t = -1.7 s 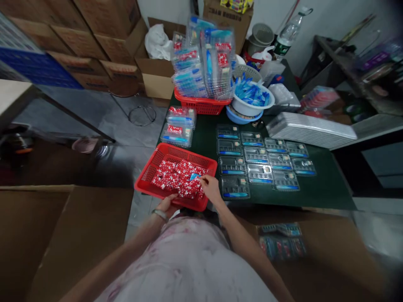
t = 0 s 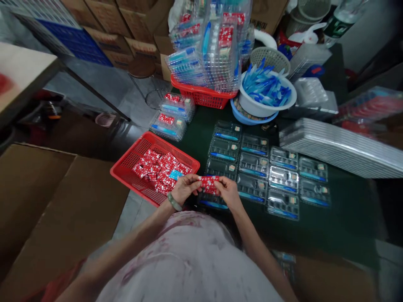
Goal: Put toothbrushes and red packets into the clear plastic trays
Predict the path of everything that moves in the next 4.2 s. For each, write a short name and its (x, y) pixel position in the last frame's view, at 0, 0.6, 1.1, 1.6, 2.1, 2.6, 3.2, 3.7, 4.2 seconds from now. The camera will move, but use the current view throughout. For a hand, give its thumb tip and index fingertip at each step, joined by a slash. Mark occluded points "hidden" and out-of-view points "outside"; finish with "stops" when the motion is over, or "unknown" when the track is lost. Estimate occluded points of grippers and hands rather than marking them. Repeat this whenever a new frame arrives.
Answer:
red patterned packet: (210, 185) (220, 165) (216, 164) stops
blue patterned packet: (176, 175) (176, 175) (172, 178) (211, 144) (220, 145) stops
red patterned packet: hidden hidden hidden hidden hidden hidden (243, 138) (225, 124) (222, 125)
left hand: (203, 183)/(200, 181) (157, 175)/(156, 175) (159, 174)/(161, 174) (151, 174)/(149, 174) (151, 175)/(150, 175) (148, 182)/(147, 182) (133, 185)/(131, 185) (132, 189)/(130, 189) (135, 189)/(130, 188)
right hand: (217, 180)/(215, 184) (204, 166)/(204, 167) (175, 174)/(171, 173) (215, 144)/(215, 145) (215, 144)/(218, 140) (174, 169)/(171, 171) (246, 135)/(250, 136) (229, 125)/(230, 124) (226, 125)/(229, 123)

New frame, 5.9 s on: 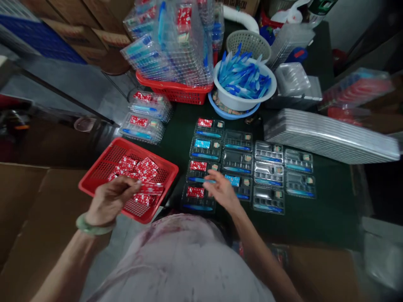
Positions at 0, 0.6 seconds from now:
red patterned packet: (150, 188) (235, 157)
left hand: (144, 189)/(139, 188) (170, 175)/(167, 175)
right hand: (208, 183)/(210, 172) (244, 154)/(240, 155)

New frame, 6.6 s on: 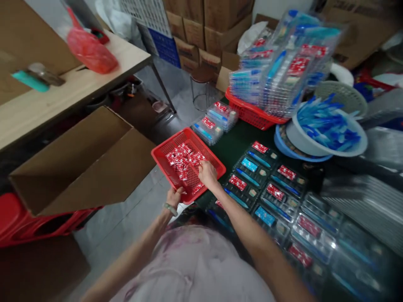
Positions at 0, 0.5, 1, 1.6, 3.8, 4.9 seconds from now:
red plastic basket: (188, 164) (189, 166) (189, 165) (188, 163) (196, 158) (190, 161)
right hand: (202, 168)/(200, 165) (201, 164)/(201, 163) (326, 205)/(322, 203) (254, 186)/(247, 181) (285, 196)/(281, 192) (195, 154)/(194, 150)

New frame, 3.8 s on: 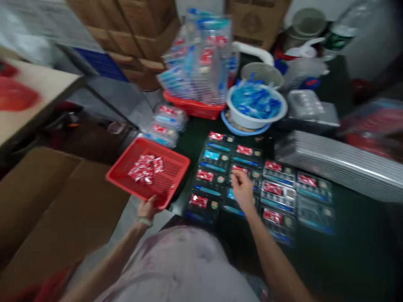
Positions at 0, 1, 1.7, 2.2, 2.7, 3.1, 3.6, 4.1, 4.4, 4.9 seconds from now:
red plastic basket: (149, 172) (146, 177) (137, 174) (139, 172) (141, 169) (142, 167) (140, 176) (145, 177) (148, 177) (149, 177)
red patterned packet: hidden hidden (156, 172) (314, 206) (305, 201) (304, 204) stops
left hand: (157, 193)/(158, 197) (154, 202)/(158, 207) (154, 202)/(156, 202) unknown
right hand: (233, 175)/(231, 172) (149, 167)/(149, 164) (163, 170)/(162, 172) (320, 207)/(313, 207) (316, 205)/(326, 206) (228, 206)/(226, 202) (165, 201)/(161, 197) (152, 199)/(158, 195) (143, 190)/(139, 184) (148, 185)/(150, 186)

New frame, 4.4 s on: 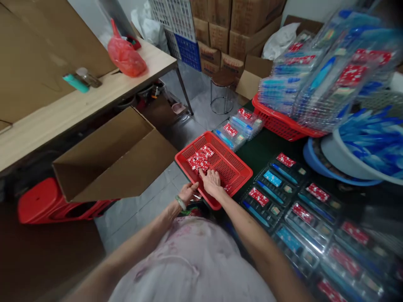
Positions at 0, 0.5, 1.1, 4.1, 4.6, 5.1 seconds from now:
red plastic basket: (213, 169) (214, 169) (216, 172) (284, 244) outside outside
left hand: (200, 182)/(200, 186) (200, 181)/(202, 188) (199, 182)/(200, 188) (306, 261)/(297, 254) (266, 212)/(259, 203) (250, 238)/(256, 227)
right hand: (204, 178)/(201, 170) (212, 177)/(211, 177) (214, 172)/(212, 168) outside unknown

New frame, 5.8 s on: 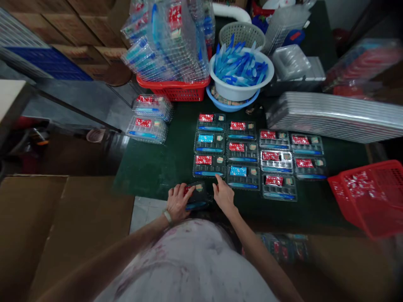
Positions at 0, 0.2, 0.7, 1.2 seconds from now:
red patterned packet: (183, 183) (175, 183) hidden hidden
clear plastic tray with toothbrush: (196, 196) (183, 187) (211, 172) (207, 170)
left hand: (191, 207)/(193, 187) (183, 197)/(179, 176) (208, 186)/(210, 160) (203, 185)/(207, 156)
right hand: (215, 186)/(215, 177) (211, 185)/(210, 174) (232, 198)/(231, 189) (244, 196)/(241, 188)

